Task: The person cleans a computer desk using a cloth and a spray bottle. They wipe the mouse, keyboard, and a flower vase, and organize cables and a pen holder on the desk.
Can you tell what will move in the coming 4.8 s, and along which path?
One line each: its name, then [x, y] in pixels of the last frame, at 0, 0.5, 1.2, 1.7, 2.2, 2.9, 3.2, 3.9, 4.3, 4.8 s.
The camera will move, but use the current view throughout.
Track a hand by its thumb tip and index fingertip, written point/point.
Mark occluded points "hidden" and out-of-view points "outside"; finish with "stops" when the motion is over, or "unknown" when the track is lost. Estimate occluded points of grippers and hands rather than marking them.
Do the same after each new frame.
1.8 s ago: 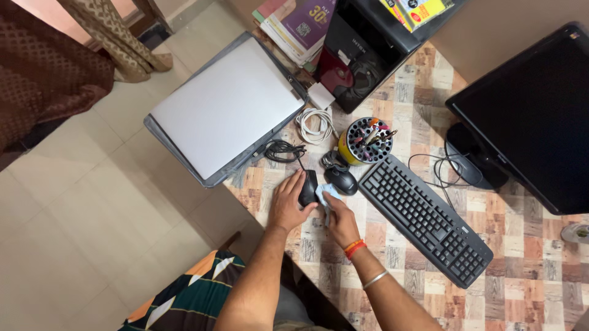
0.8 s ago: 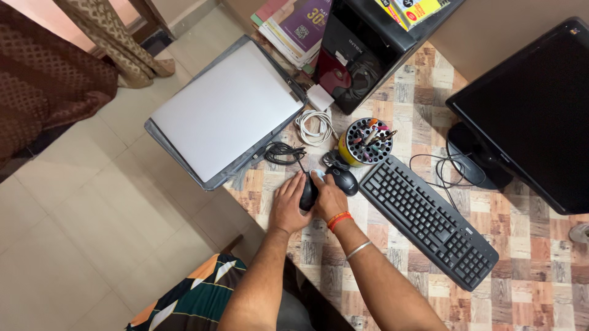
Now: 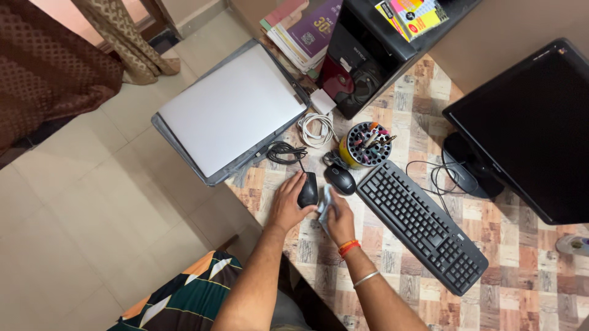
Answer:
light blue cloth: [325, 203] [306, 207] [285, 209] [286, 199] [284, 207] [282, 209] [280, 215] [313, 219] [311, 229] [354, 246]
left hand: [316, 209]/[303, 172] [299, 212]/[294, 194] [305, 221]/[298, 191] [295, 204]/[303, 182] [297, 214]/[306, 191] [293, 216]/[306, 192] [294, 223]/[302, 198] [307, 206]/[295, 192] [305, 230]/[298, 222] [334, 269]/[334, 221]
right hand: [331, 207]/[331, 186] [304, 227]/[305, 205] [316, 215]/[305, 206] [314, 203]/[316, 184] [308, 212]/[315, 185] [308, 209]/[314, 178] [309, 212]/[315, 176] [320, 223]/[340, 197] [319, 221]/[327, 212] [358, 227]/[358, 209]

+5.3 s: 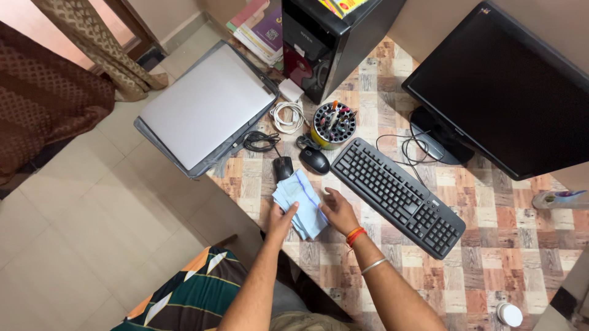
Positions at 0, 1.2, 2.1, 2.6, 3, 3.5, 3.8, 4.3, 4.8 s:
light blue cloth: [301, 204] [307, 224] [311, 207] [329, 214] [397, 223] [390, 211] [388, 220] [414, 194] [404, 215]
black wired mouse: [283, 169] [284, 166] [261, 157] stops
left hand: [296, 207]/[292, 200] [295, 183]/[277, 156] [273, 188]/[276, 167] [323, 215]/[324, 210] [350, 206]/[346, 180] [371, 207]/[352, 174] stops
right hand: [320, 205]/[327, 188] [320, 221]/[322, 215] [318, 206]/[324, 192] [327, 229]/[346, 203] [403, 237]/[404, 216] [387, 222]/[386, 201] [387, 232]/[382, 212] [414, 207]/[416, 182] [400, 229]/[400, 206]

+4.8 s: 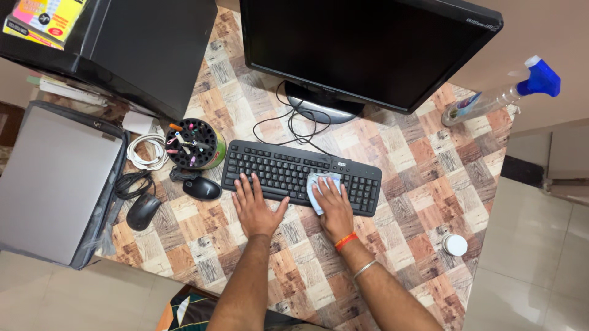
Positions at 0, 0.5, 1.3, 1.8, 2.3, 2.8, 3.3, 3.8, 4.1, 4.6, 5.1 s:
light blue cloth: [322, 190] [319, 186] [332, 192] [358, 177] [340, 189] [340, 196] [373, 193] [367, 194] [358, 198] [361, 182] [372, 212]
left hand: [288, 198]/[252, 174] [289, 198]/[253, 175] [322, 204]/[307, 176] [327, 208]/[311, 176] [327, 208]/[310, 176] [323, 207]/[310, 176] [328, 206]/[313, 175] [351, 211]/[339, 176] [350, 213]/[338, 178] [354, 214]/[338, 177] [360, 221]/[341, 180]
right hand: [325, 205]/[313, 184] [316, 203]/[307, 184] [340, 208]/[326, 186] [368, 192]/[355, 171] [343, 209]/[329, 196] [341, 216]/[328, 204] [382, 208]/[370, 198] [370, 210]/[363, 197] [363, 209]/[353, 192] [370, 194]/[356, 175] [378, 222]/[366, 205]

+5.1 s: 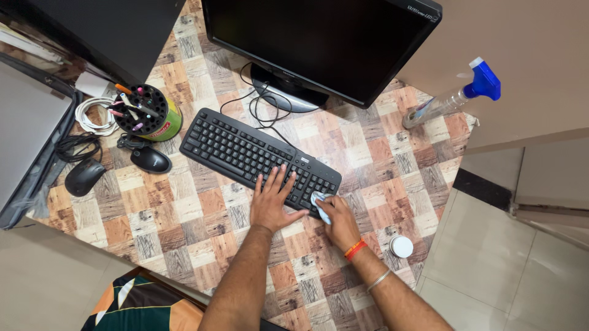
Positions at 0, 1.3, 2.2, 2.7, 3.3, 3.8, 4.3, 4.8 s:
light blue cloth: [321, 206] [329, 218] [341, 188] [311, 161] [316, 167] [330, 175] [328, 226] [306, 226]
black keyboard: [260, 165] [261, 164] [258, 160] [260, 164] [259, 165] [259, 167] [266, 195] [277, 230]
left hand: [310, 215]/[295, 172] [306, 209]/[294, 171] [304, 203]/[294, 170] [306, 205]/[295, 172] [307, 205]/[296, 172] [307, 205]/[297, 173] [300, 224]/[296, 215] [298, 248]/[280, 224]
right hand: [327, 217]/[316, 198] [323, 228]/[313, 211] [349, 201]/[349, 170] [310, 179]/[296, 155] [322, 184]/[306, 162] [345, 187]/[326, 171] [343, 238]/[329, 223] [318, 239]/[302, 222]

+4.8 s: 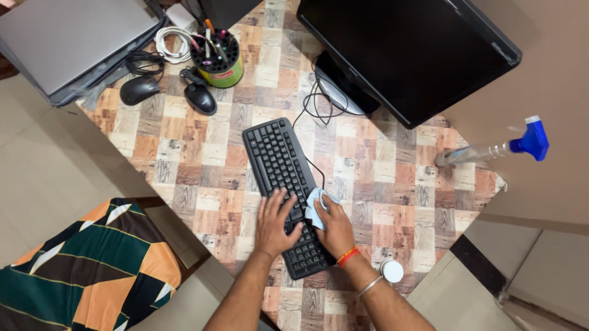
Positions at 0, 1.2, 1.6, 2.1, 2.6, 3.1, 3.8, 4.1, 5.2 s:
light blue cloth: [318, 206] [297, 162] [321, 208] [302, 180] [295, 152] [285, 131] [281, 130] [300, 165] [269, 177]
left hand: [301, 223]/[294, 194] [300, 232]/[295, 200] [300, 230]/[296, 197] [302, 228]/[295, 201] [301, 229]/[297, 198] [300, 230]/[295, 197] [298, 229]/[294, 197] [299, 227]/[295, 195] [289, 199]/[270, 177]
right hand: [323, 223]/[316, 200] [314, 176]/[294, 155] [338, 227]/[314, 203] [308, 200]/[293, 174] [307, 156]/[290, 142] [297, 142]/[283, 129] [290, 137]/[277, 123] [309, 176]/[295, 160] [286, 203]/[294, 172]

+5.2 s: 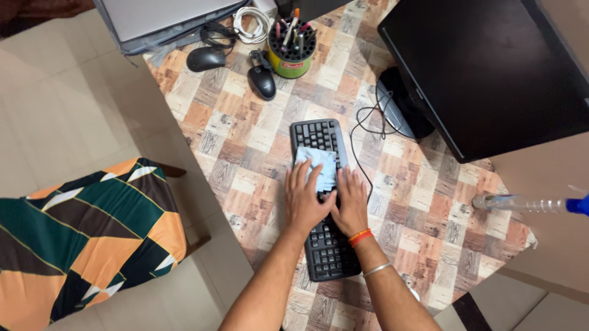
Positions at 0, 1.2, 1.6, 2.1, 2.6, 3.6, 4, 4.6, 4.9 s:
light blue cloth: [318, 167] [313, 163] [319, 210] [309, 162] [308, 159] [320, 139] [318, 145] [324, 165] [326, 175]
black keyboard: [325, 200] [332, 216] [330, 216] [331, 216] [328, 217] [329, 211] [330, 209] [326, 208] [325, 209]
left hand: [331, 193]/[319, 167] [310, 164]/[303, 145] [311, 223]/[310, 201] [304, 161]/[297, 143] [313, 167]/[310, 148] [313, 150]/[331, 137] [309, 157]/[329, 148] [317, 185]/[339, 180] [328, 219]/[346, 206]
right hand: [325, 197]/[342, 169] [319, 222]/[341, 187] [319, 222]/[342, 188] [318, 224]/[340, 189] [317, 225]/[340, 189] [317, 226]/[344, 188] [318, 225]/[344, 187] [317, 224]/[343, 190] [319, 224]/[342, 192]

